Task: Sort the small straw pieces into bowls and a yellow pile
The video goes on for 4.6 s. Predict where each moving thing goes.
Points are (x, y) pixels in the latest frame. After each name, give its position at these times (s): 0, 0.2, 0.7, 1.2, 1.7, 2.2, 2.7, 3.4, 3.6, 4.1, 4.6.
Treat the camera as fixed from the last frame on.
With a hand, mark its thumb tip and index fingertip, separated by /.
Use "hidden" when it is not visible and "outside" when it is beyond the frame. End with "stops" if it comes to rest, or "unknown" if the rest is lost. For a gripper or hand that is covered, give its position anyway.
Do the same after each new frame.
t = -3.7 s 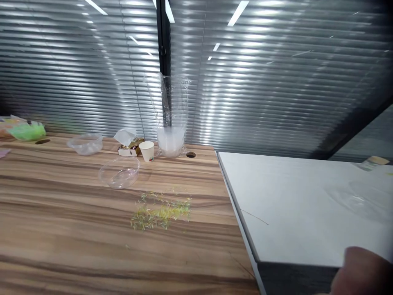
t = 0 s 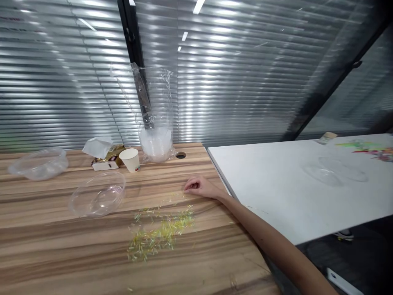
right hand: (185, 192)/(183, 192) (184, 195)/(183, 196) (185, 200)/(185, 199) (185, 192)/(186, 193) (189, 197)/(188, 199) (189, 204)/(189, 204) (187, 204)/(189, 205) (189, 197)/(189, 199) (189, 196)/(189, 198) (188, 193)/(188, 195) (191, 183)/(187, 184)

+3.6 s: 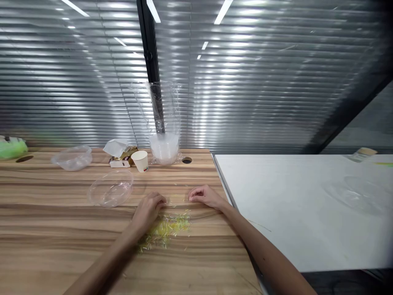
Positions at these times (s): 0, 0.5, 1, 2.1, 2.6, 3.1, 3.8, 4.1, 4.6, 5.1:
clear round plastic bowl with pink straw pieces: (111, 188) (111, 188) (111, 188) (111, 188) (114, 190) (117, 193) (153, 200) (155, 207) (156, 208) (158, 206)
left hand: (162, 202)/(165, 206) (162, 202)/(164, 207) (161, 205)/(166, 208) (110, 179)/(116, 176) (114, 185)/(114, 184) (107, 181)/(109, 176) (140, 186)/(145, 178) (144, 186)/(147, 180) stops
right hand: (189, 200)/(189, 202) (189, 197)/(189, 199) (192, 188)/(190, 188) (170, 201)/(168, 206) (174, 202)/(171, 205) (170, 191)/(179, 196) (182, 175)/(188, 180) (155, 184)/(161, 189) (155, 198)/(151, 201) (160, 196)/(146, 200)

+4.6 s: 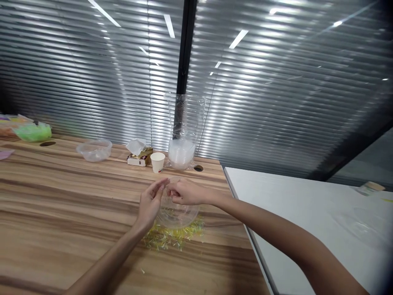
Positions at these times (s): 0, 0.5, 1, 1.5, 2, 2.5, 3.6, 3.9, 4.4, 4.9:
clear round plastic bowl with pink straw pieces: (178, 207) (178, 205) (182, 205) (186, 208) (187, 207) (179, 203) (155, 181) stops
left hand: (168, 185)/(168, 180) (166, 186)/(168, 181) (169, 189)/(167, 182) (173, 193)/(172, 186) (175, 194)/(173, 187) (167, 187)/(163, 182) (170, 233)/(173, 238) (164, 235)/(170, 243) (161, 234)/(168, 243) (175, 209)/(174, 215)
right hand: (174, 198)/(171, 200) (181, 197)/(169, 198) (194, 196)/(188, 197) (194, 202)/(189, 203) (196, 202)/(193, 204) (192, 186)/(191, 189) (192, 208)/(189, 209) (191, 211)/(189, 214) (193, 209)/(190, 212) (188, 228)/(186, 226)

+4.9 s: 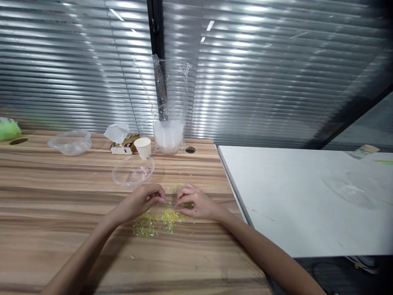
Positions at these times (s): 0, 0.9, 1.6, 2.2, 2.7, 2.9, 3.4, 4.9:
left hand: (161, 197)/(161, 202) (152, 177)/(153, 178) (171, 211)/(173, 210) (167, 211)/(171, 212) (174, 206)/(174, 205) (178, 206)/(177, 204) (179, 203)/(178, 203) (131, 170)/(134, 169)
right hand: (178, 212)/(177, 210) (179, 214)/(176, 213) (180, 217)/(178, 216) (178, 217)/(176, 217) (176, 208)/(177, 208) (176, 205)/(178, 205) (176, 203)/(177, 204) (175, 223)/(176, 226)

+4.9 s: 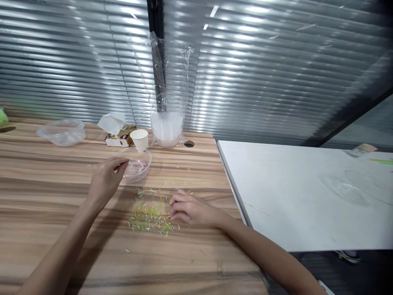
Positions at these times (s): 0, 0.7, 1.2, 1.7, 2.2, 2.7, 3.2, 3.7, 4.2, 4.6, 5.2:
left hand: (126, 164)/(130, 163) (133, 164)/(136, 164) (165, 187)/(170, 185) (174, 198)/(176, 195) (173, 197)/(173, 199) (173, 197)/(173, 200) (172, 197)/(172, 201) (172, 199)/(172, 202) stops
right hand: (172, 218)/(173, 221) (174, 202)/(173, 206) (175, 196)/(174, 201) (177, 193)/(175, 197) (176, 195)/(175, 199) (177, 196)/(175, 199) (176, 197)/(174, 199) (176, 198)/(174, 200) (177, 199)/(174, 202) (175, 200)/(173, 203) (175, 201)/(176, 205)

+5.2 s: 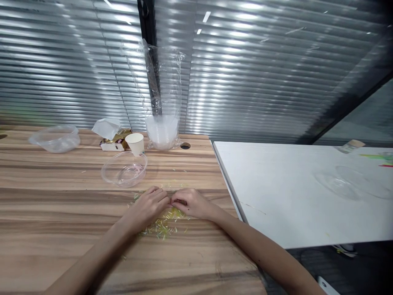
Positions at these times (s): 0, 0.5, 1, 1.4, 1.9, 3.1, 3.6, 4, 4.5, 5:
left hand: (171, 204)/(168, 207) (171, 202)/(170, 205) (168, 199)/(170, 203) (169, 201)/(171, 204) (169, 201)/(170, 205) (173, 195)/(174, 199) (172, 195)/(171, 196) (173, 196)/(172, 197) (173, 197)/(171, 199) (175, 198)/(173, 202)
right hand: (172, 203)/(172, 208) (173, 201)/(171, 204) (173, 200)/(170, 203) (172, 201)/(170, 205) (172, 202)/(170, 205) (175, 198)/(169, 197) (173, 199)/(165, 195) (173, 201)/(165, 198) stops

